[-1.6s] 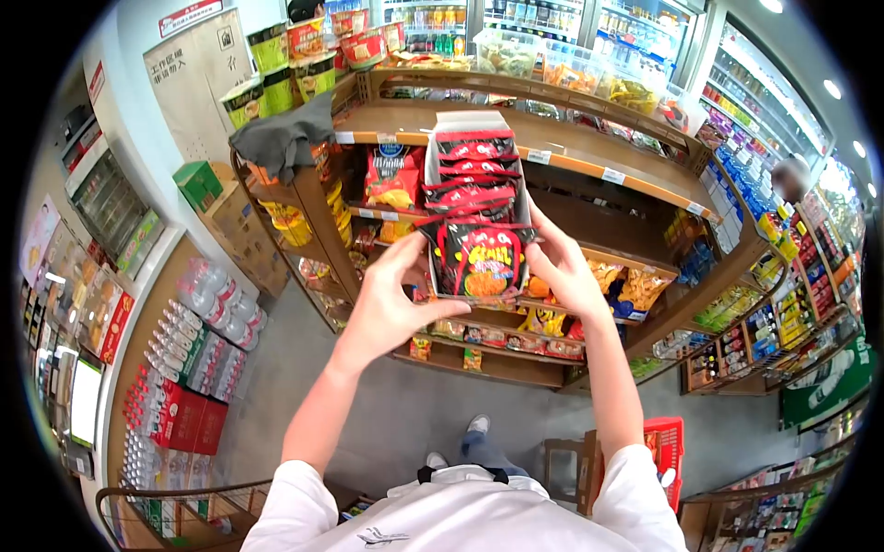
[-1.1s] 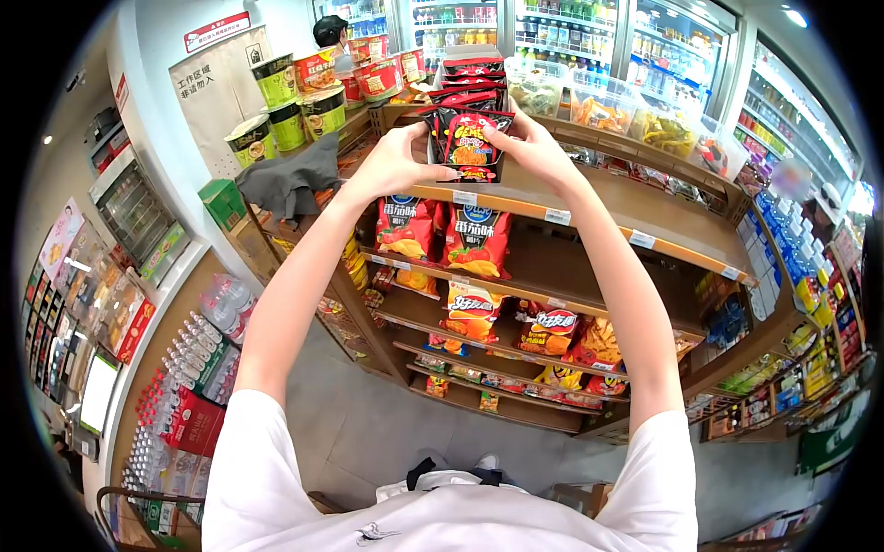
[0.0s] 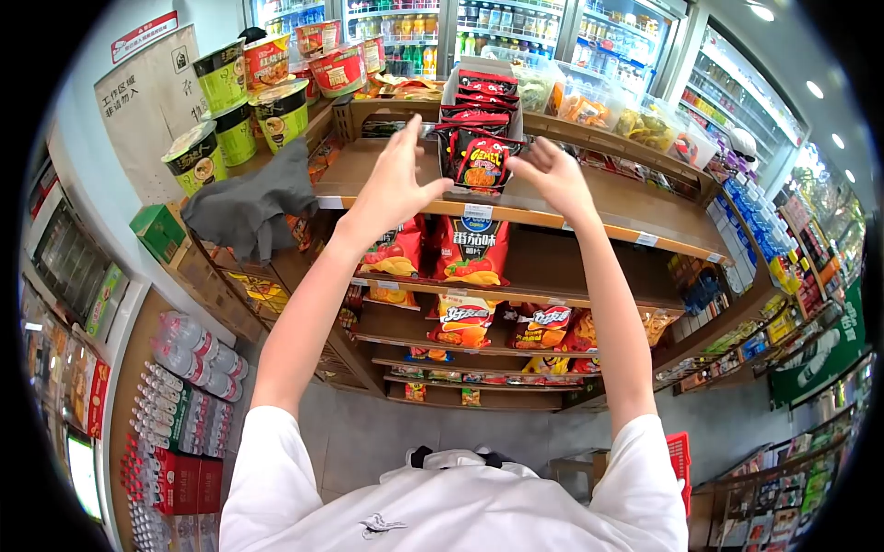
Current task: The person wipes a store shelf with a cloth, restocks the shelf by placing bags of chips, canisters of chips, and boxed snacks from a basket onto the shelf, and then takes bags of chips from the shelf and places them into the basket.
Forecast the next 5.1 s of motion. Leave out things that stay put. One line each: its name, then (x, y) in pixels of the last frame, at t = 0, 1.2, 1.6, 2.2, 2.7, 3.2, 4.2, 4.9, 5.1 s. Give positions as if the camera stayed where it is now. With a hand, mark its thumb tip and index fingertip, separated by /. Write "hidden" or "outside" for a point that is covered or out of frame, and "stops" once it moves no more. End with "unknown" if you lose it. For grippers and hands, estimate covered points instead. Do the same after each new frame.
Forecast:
red chip canister: hidden (674, 485) (674, 485) (674, 485) (674, 488) (707, 448) (719, 257) (680, 204) (678, 206)
left hand: (444, 178)/(418, 116) (660, 508)/(658, 507) (672, 503)/(669, 501) (679, 483)/(685, 472) (671, 489)/(687, 481) (720, 437)/(715, 435) (725, 271)/(730, 219) (691, 206)/(678, 167) (688, 208)/(673, 167)
right hand: (511, 161)/(537, 141) (670, 520)/(666, 516) (669, 524)/(667, 523) (671, 501)/(673, 505) (664, 496)/(671, 492) (721, 446)/(716, 441) (723, 275)/(730, 230) (685, 210)/(684, 185) (685, 211)/(684, 187)

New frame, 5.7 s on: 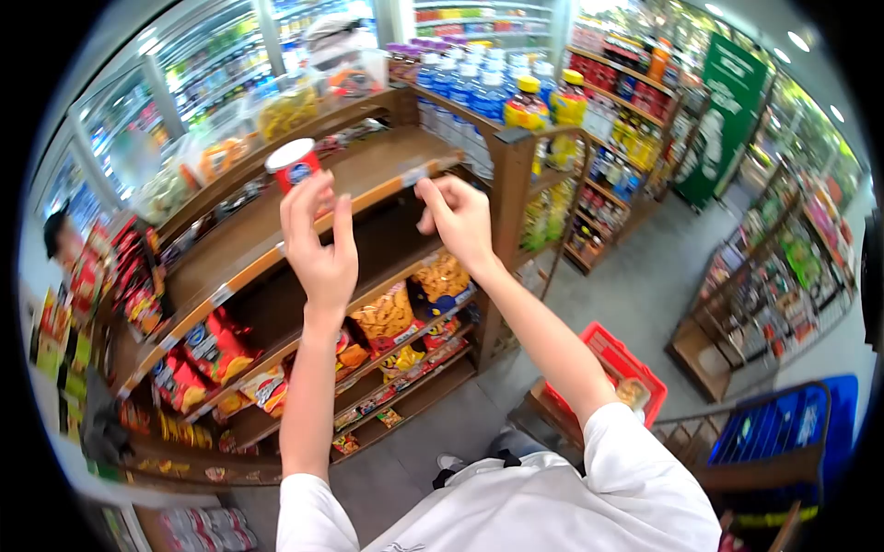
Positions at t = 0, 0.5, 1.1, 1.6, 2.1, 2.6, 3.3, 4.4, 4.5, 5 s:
red chip canister: (585, 402) (585, 402) (585, 402) (587, 401) (580, 390) (575, 375) (416, 415) (259, 204) stops
left hand: (343, 198)/(327, 178) (575, 338)/(564, 355) (604, 399)/(616, 374) (596, 410)/(598, 378) (583, 398)/(589, 373) (583, 376)/(575, 355) (404, 424)/(398, 402) (262, 204)/(243, 193) (266, 206)/(248, 193) (251, 207)/(203, 191)
right hand: (422, 186)/(419, 199) (639, 370)/(636, 366) (619, 407)/(621, 401) (600, 418)/(597, 414) (585, 415)/(586, 410) (574, 391)/(581, 369) (420, 431)/(411, 407) (289, 147)/(284, 146) (291, 149)/(289, 146) (320, 103)/(329, 100)

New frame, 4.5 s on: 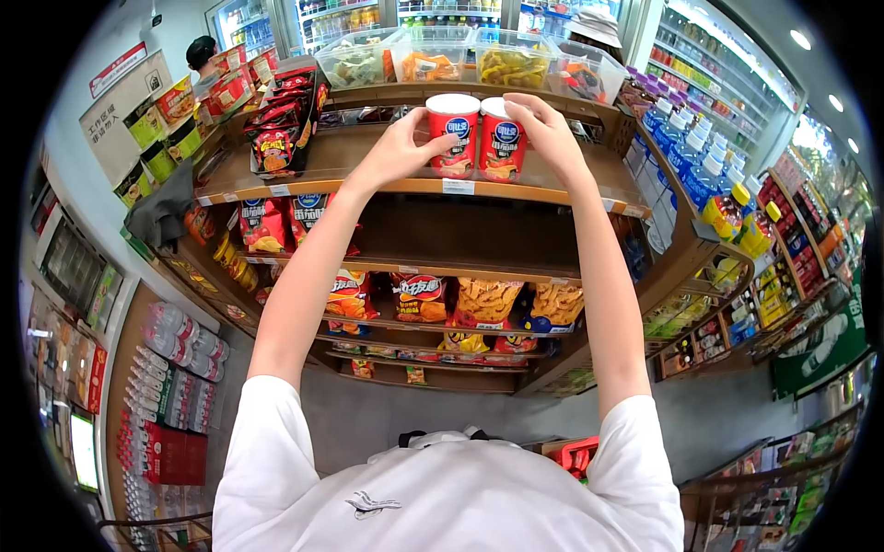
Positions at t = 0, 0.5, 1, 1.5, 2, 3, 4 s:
green chip canister: (581, 490) (581, 490) (581, 490) (581, 490) (581, 490) (585, 490) (518, 415)
left hand: (457, 139)/(443, 116) (445, 132)/(403, 87) (408, 320)/(416, 331) (506, 473)/(508, 480) (569, 508)/(567, 498) (575, 501)/(571, 481) (513, 436)/(509, 405)
right hand: (510, 105)/(507, 100) (565, 84)/(569, 86) (597, 354)/(590, 356) (605, 520)/(597, 521) (582, 531)/(581, 531) (583, 514)/(582, 507) (501, 447)/(518, 412)

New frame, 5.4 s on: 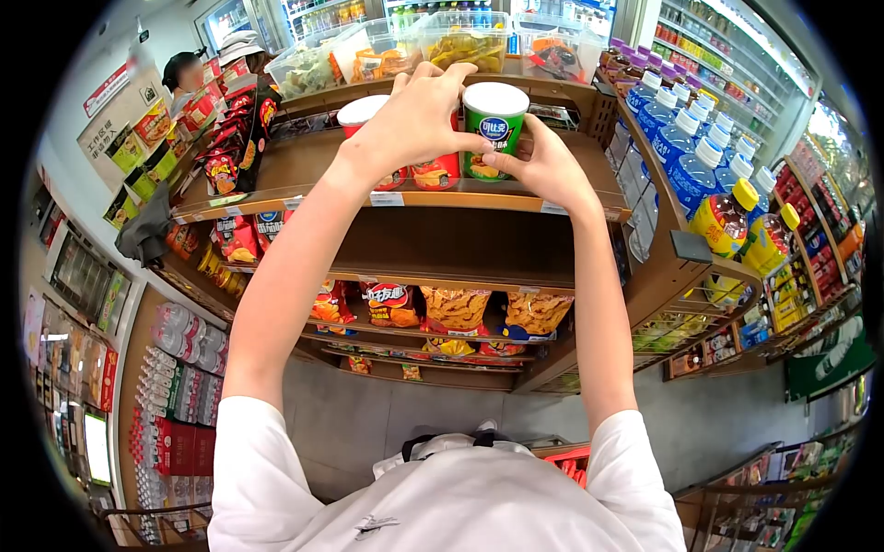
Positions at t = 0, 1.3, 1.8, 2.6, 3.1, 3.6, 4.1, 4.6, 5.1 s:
green chip canister: hidden hidden hidden (571, 541) (577, 536) (575, 491) (508, 437) (415, 366) (436, 342)
left hand: (484, 143)/(477, 76) (387, 340)/(378, 352) (515, 440)/(506, 438) (564, 535)/(565, 530) (559, 538)/(570, 524) (569, 506)/(584, 479) (507, 473)/(499, 429) (381, 390)/(391, 349) (412, 375)/(410, 316)
right hand: (483, 159)/(506, 116) (490, 361)/(490, 371) (561, 436)/(563, 433) (576, 547)/(587, 546) (573, 538)/(596, 537) (581, 492)/(596, 484) (511, 471)/(517, 429) (416, 392)/(433, 350) (430, 370)/(458, 322)

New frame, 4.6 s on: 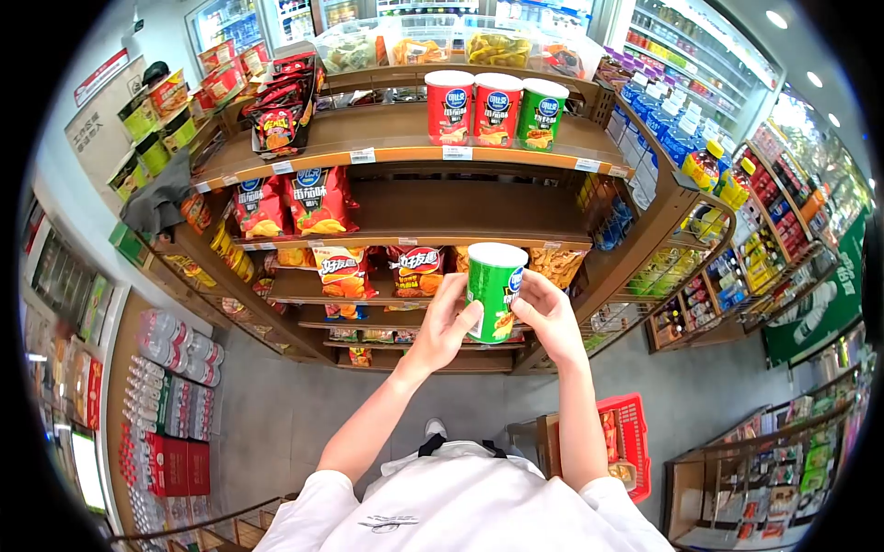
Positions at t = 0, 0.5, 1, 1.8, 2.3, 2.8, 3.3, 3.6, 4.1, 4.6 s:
green chip canister: (493, 291) (510, 266) (599, 172) (589, 119) (581, 122) stops
green chip canister: (586, 500) (586, 500) (586, 500) (586, 500) (586, 500) (586, 500) (586, 500) (586, 499) (598, 494) (622, 420)
left hand: (478, 306)/(478, 273) (503, 290)/(491, 243) (589, 198)/(579, 157) (593, 124)/(583, 112) (589, 155)/(579, 154) (548, 290)/(553, 291) (578, 434)/(578, 433) (588, 476)/(584, 472) (592, 477)/(588, 472) (612, 435)/(629, 402)
right hand: (510, 303)/(513, 271) (520, 282)/(531, 246) (606, 197)/(618, 164) (593, 132)/(603, 113) (596, 139)/(612, 122) (574, 304)/(570, 312) (624, 474)/(625, 474) (595, 494)/(611, 495) (599, 488)/(611, 490) (622, 420)/(636, 404)

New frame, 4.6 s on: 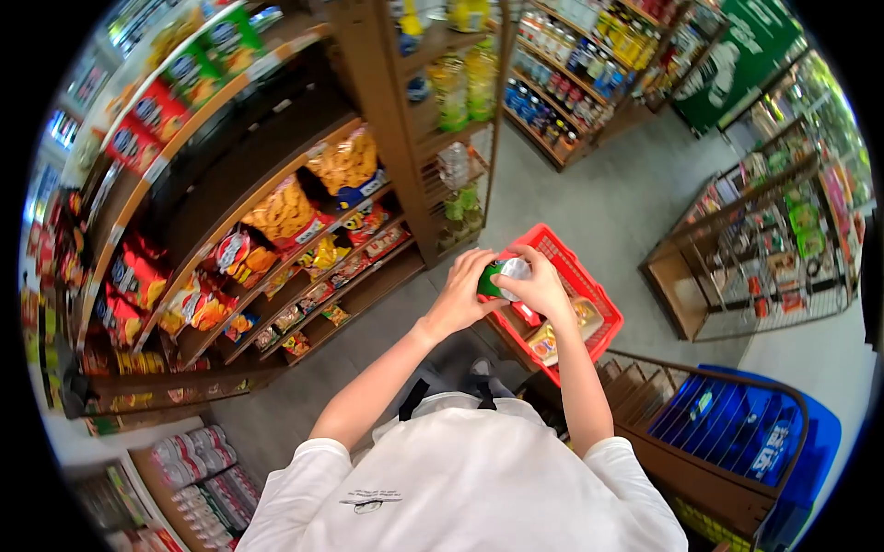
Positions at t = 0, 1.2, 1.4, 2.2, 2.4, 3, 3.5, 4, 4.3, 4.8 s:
green chip canister: (503, 279) (223, 232) (227, 129) outside outside (278, 2) (284, 9) (284, 9) (284, 9) hidden
left hand: (501, 302)/(495, 255) (206, 268)/(193, 231) (208, 160)/(196, 129) (262, 31)/(250, 9) (277, 21)/(257, 8) (283, 11)/(260, 2) (267, 60)/(250, 42) (369, 255)/(368, 248) (443, 306)/(443, 304) (540, 318)/(534, 316)
right hand: (498, 281)/(513, 251) (237, 241)/(231, 200) (238, 131)/(244, 107) (274, 14)/outside (276, 13)/outside (272, 14)/outside (248, 56)/(275, 13) (391, 259)/(393, 256) (489, 309)/(489, 307) (566, 339)/(566, 345)

